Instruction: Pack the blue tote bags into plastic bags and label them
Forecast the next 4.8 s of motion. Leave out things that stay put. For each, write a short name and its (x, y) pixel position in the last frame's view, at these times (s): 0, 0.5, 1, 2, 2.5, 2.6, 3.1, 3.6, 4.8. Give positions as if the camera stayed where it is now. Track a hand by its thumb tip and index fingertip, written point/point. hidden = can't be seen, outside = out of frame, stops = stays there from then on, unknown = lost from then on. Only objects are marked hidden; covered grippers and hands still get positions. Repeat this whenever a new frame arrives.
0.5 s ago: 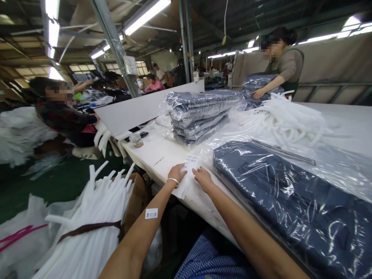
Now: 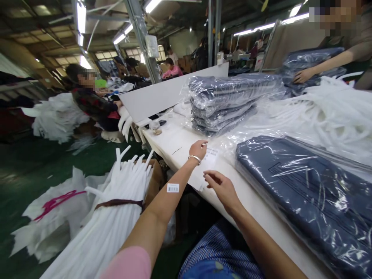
blue tote bag wrapped in clear plastic: (308, 198) (329, 211) (364, 231) outside (358, 195) outside stops
white barcode sticker: (173, 188) (199, 191) (242, 191) (339, 193) (255, 139) (252, 143) (299, 170) (369, 232) (354, 210)
left hand: (206, 145)/(208, 143) (236, 148)/(241, 146) (257, 163)/(260, 161) (339, 185)/(326, 166) (261, 138)/(254, 136) (253, 142)/(247, 140) (297, 168)/(281, 155) (371, 230)/(346, 207) (349, 206)/(358, 194)
right hand: (208, 175)/(205, 171) (202, 188)/(198, 181) (230, 199)/(228, 205) outside unknown

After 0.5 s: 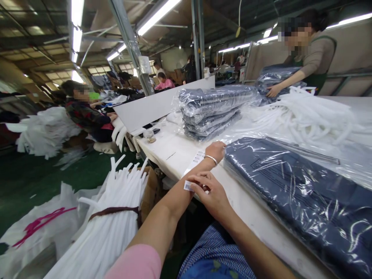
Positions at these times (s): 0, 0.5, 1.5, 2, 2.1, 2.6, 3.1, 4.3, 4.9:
blue tote bag wrapped in clear plastic: (296, 194) (324, 208) (338, 212) (315, 178) (331, 218) stops
white barcode sticker: (189, 186) (225, 183) (300, 177) (238, 140) (236, 144) (267, 161) (317, 203) (317, 192) (312, 194)
left hand: (223, 149)/(227, 147) (241, 161)/(243, 159) (298, 170)/(291, 157) (242, 139)/(237, 138) (236, 143)/(232, 142) (264, 159)/(255, 151) (317, 200)/(304, 187) (313, 189)/(318, 179) (309, 191)/(313, 181)
right hand: (192, 184)/(188, 178) (213, 188)/(212, 193) (334, 224)/(348, 203) unknown

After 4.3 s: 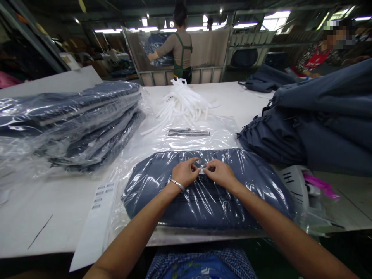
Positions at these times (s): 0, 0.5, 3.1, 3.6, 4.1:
blue tote bag wrapped in clear plastic: (206, 190) (206, 190) (37, 88) outside (82, 67)
right hand: (205, 169)/(207, 172) (204, 170)/(206, 173) (78, 74)/(85, 70) (128, 159)/(129, 160) (328, 165)/(306, 157)

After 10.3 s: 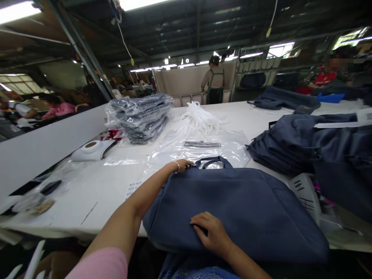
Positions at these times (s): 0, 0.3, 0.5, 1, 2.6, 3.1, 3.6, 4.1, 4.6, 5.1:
blue tote bag with hang tags: (232, 213) (235, 213) (237, 214) (233, 213) (218, 194) (225, 214) (222, 213) (227, 212) (231, 212) (232, 214)
left hand: (187, 170)/(196, 165) (189, 167)/(194, 162) (196, 167)/(197, 164) (189, 161)/(193, 158) (190, 188)/(196, 181) (195, 189)/(200, 180) (215, 218)/(219, 206) (214, 216)/(217, 208) (205, 207)/(207, 204) (211, 217)/(209, 209)
right hand: (197, 227)/(190, 226) (197, 228)/(191, 227) (197, 227)/(191, 227) (197, 226)/(191, 227) (202, 198)/(201, 188) (207, 215)/(201, 204) (243, 249)/(226, 261) (232, 243)/(227, 238) (231, 246)/(228, 235) (232, 248)/(228, 234)

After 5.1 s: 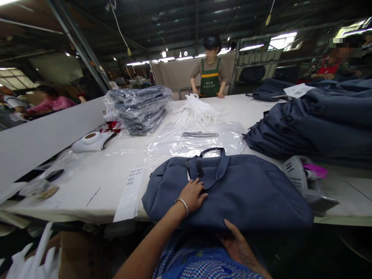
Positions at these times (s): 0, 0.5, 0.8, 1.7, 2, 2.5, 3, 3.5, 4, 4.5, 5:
blue tote bag with hang tags: (227, 192) (227, 186) (264, 146) (216, 186) (215, 185) (213, 189) (216, 192) (214, 185) (217, 179) (219, 176) (219, 171)
empty clear plastic bag: (198, 142) (198, 142) (198, 142) (198, 142) (198, 142) (198, 142) (198, 142) (198, 142) (198, 142) (203, 136) (204, 134)
left hand: (207, 195)/(206, 189) (213, 193)/(211, 183) (222, 177)/(216, 157) unknown
right hand: (226, 219)/(223, 210) (225, 209)/(225, 197) (243, 184)/(243, 168) (203, 207)/(189, 190) (203, 219)/(194, 200) (211, 140)/(218, 137) (207, 179)/(205, 182) (191, 154)/(189, 162) (187, 165)/(190, 171) (187, 164)/(190, 170) (205, 146)/(203, 142)

